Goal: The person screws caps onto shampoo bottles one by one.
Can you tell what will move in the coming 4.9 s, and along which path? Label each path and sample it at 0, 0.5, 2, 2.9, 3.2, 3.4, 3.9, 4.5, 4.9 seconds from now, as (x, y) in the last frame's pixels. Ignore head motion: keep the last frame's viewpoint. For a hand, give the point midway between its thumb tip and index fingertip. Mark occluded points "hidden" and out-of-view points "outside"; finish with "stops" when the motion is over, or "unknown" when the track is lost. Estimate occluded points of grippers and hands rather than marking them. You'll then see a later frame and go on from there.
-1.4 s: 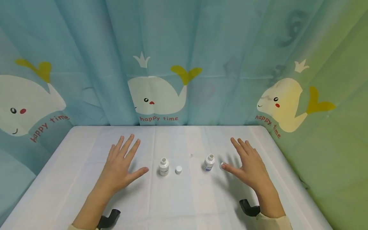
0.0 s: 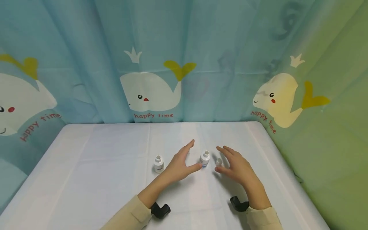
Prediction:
small white bottle with blue label: (205, 160) (204, 159) (190, 168) (189, 171) stops
white screw cap: (219, 162) hidden (211, 158) (202, 165) (200, 166) (199, 168) stops
left hand: (198, 152) (205, 156) (196, 170) (196, 173) stops
right hand: (216, 159) (214, 165) (210, 160) (201, 167) (199, 169) stops

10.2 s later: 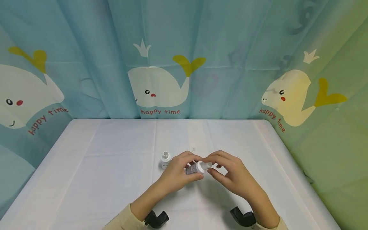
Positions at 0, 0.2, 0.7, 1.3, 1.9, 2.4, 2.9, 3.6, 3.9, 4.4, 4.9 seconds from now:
small white bottle with blue label: (194, 169) (195, 169) (194, 169) (195, 169) (195, 169) (195, 169) (195, 169) (196, 169) (197, 169) (201, 163) (215, 157)
white screw cap: (207, 165) (207, 165) (207, 167) (207, 166) (207, 165) (207, 168) (207, 166) (209, 166) (208, 165) (206, 158) (219, 151)
left hand: (204, 170) (204, 170) (204, 171) (204, 170) (204, 170) (204, 171) (204, 170) (205, 171) (205, 170) (206, 163) (218, 156)
right hand: (206, 167) (205, 167) (205, 169) (204, 168) (204, 169) (205, 170) (203, 169) (205, 170) (205, 168) (208, 163) (219, 156)

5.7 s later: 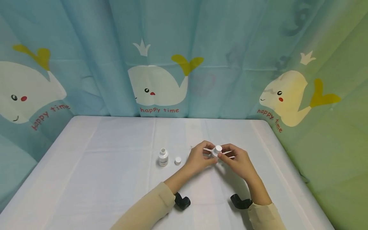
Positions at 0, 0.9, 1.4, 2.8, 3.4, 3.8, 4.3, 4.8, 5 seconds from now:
white screw cap: (178, 160) (178, 160) (178, 160) (179, 162) (185, 150) (182, 150) (181, 149) (180, 152) (178, 153)
left hand: (216, 154) (161, 140) (160, 148) (166, 158) (165, 153) (168, 155) (170, 158) (172, 162) (172, 162)
right hand: (219, 152) (201, 144) (179, 149) (176, 163) (181, 151) (181, 151) (181, 150) (177, 152) (176, 153)

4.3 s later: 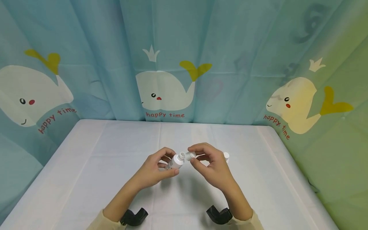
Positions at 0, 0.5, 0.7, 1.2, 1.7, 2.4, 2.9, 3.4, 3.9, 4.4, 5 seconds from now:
white screw cap: (190, 156) (188, 159) (186, 160) stops
right hand: (189, 156) (186, 159) (185, 160) (185, 160) (184, 160) (184, 161) stops

